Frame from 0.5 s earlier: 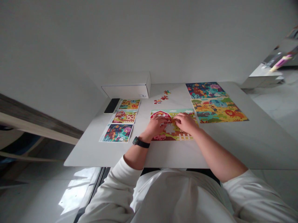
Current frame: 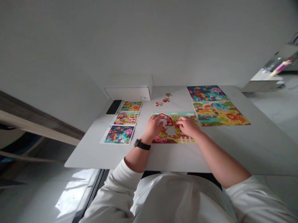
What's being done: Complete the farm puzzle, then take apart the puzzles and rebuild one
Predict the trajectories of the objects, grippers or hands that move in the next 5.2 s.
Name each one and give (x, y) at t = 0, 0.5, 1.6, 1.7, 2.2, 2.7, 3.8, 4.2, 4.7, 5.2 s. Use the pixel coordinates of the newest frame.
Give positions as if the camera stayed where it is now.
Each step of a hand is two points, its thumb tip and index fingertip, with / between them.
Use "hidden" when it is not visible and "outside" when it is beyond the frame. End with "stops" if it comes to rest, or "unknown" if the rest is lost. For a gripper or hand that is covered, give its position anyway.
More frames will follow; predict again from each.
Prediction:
red barn puzzle piece: (162, 121) (153, 115) (153, 110) (153, 109) (155, 110) (160, 115) (164, 121) (160, 123) (163, 126) (163, 126)
teal and yellow puzzle piece: (168, 95) (168, 95) (168, 96) (169, 96) (180, 95) (182, 113) (173, 123) (171, 130) stops
left hand: (161, 122)/(165, 119) (156, 114)/(156, 111) (153, 109)/(153, 109) (153, 109)/(153, 109) (155, 110)/(155, 109) (164, 116)/(162, 113) (169, 123)/(167, 121) (164, 126)/(165, 123) (166, 131)/(166, 127) (166, 131)/(167, 127)
right hand: (180, 124)/(175, 125) (177, 117)/(174, 118) (167, 99)/(171, 95) (168, 100)/(172, 96) (177, 99)/(181, 94) (181, 116)/(181, 109) (176, 128)/(173, 124) (175, 134)/(172, 132) (175, 135)/(172, 133) (175, 132)/(172, 131)

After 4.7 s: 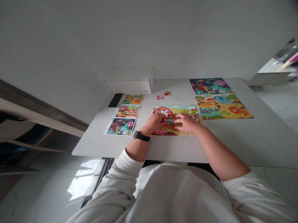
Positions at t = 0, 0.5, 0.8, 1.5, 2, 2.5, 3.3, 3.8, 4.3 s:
red barn puzzle piece: (163, 119) (163, 119) (161, 117) (156, 112) (153, 108) (151, 106) (157, 107) (161, 112) (161, 113)
red and white puzzle piece: (160, 97) (160, 97) (160, 97) (160, 97) (160, 97) (159, 98) (172, 104) (169, 113) (167, 114)
left hand: (166, 124)/(167, 120) (166, 124)/(168, 120) (163, 120)/(164, 116) (161, 123)/(160, 110) (155, 107)/(156, 104) (152, 106)/(153, 103) (161, 108)/(159, 105) (167, 112)/(164, 114) (166, 112)/(166, 111)
right hand: (175, 128)/(172, 126) (175, 125)/(173, 124) (178, 121)/(176, 120) (184, 123)/(184, 116) (179, 105)/(178, 103) (162, 100)/(161, 97) (173, 105)/(174, 102) (168, 117)/(168, 110) (169, 113)/(170, 110)

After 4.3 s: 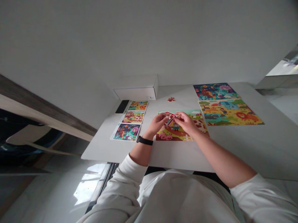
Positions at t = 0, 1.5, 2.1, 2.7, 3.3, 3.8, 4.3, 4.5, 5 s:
red barn puzzle piece: (165, 118) (163, 118) (158, 117) (158, 117) (158, 118) (161, 120) (164, 119) (164, 115) (163, 116)
left hand: (170, 117)/(170, 117) (168, 119)/(165, 121) (160, 116)/(161, 116) (161, 116)/(161, 115) (161, 118)/(162, 116) (163, 121)/(164, 119) (165, 121)/(164, 117) (165, 117)/(163, 114) (160, 118)/(162, 115)
right hand: (173, 119)/(174, 115) (176, 122)/(171, 116) (172, 126)/(170, 124) (172, 126)/(168, 124) (171, 125)/(167, 121) (172, 125)/(167, 119) (172, 125)/(165, 119) (173, 122)/(166, 117) (169, 120)/(167, 119)

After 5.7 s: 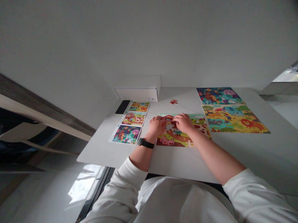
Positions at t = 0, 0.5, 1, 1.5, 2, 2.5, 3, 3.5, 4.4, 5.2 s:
red and orange puzzle piece: (174, 102) (174, 102) (174, 102) (173, 102) (177, 104) (177, 118) (173, 123) (175, 118) (173, 120) (174, 121)
left hand: (164, 124)/(167, 122) (166, 124)/(169, 124) (166, 122)/(168, 119) (164, 119)/(165, 114) (165, 118)/(165, 112) (168, 120)/(168, 115) (173, 122)/(170, 122) (167, 116)/(168, 117) (170, 119)/(167, 116) (168, 117)/(166, 115)
right hand: (177, 122)/(171, 122) (177, 122)/(171, 123) (182, 111)/(180, 109) (176, 105)/(175, 102) (177, 105)/(181, 104) (180, 120)/(184, 119) (174, 124)/(177, 122) (178, 121)/(180, 121) (176, 123)/(178, 123) (176, 122)/(179, 122)

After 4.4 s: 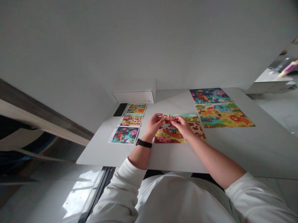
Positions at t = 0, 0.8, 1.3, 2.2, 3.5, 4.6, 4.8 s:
red and orange puzzle piece: (168, 118) (169, 119) (168, 119) (171, 121) (164, 125) stops
left hand: (166, 118)/(163, 116) (163, 116)/(162, 114) (167, 119)/(164, 120) (166, 120)/(164, 119) (158, 120)/(158, 118) (160, 125)/(160, 121) (160, 125)/(159, 121)
right hand: (171, 121)/(173, 121) (171, 121)/(174, 121) (170, 122)/(173, 122) (172, 125)/(169, 119) (171, 128)/(167, 127) stops

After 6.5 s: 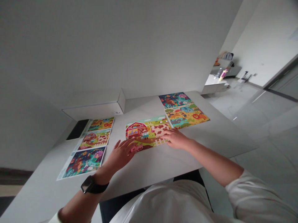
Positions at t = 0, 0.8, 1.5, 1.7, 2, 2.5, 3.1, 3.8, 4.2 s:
farm jigsaw puzzle: (148, 133) (147, 111) stops
left hand: (133, 150)/(139, 142) (136, 122)/(138, 119) (145, 125)/(147, 121) (148, 131)/(150, 127) (149, 138)/(151, 133) (148, 142)/(151, 140) (147, 142)/(150, 140) (136, 119)/(137, 115) (142, 117)/(139, 111)
right hand: (166, 142)/(159, 139) (160, 117)/(156, 115) (160, 120)/(157, 116) (159, 128)/(154, 126) (157, 138)/(155, 138) (158, 138)/(156, 139) (158, 138)/(155, 139) (161, 113)/(159, 111) (157, 112)/(155, 109)

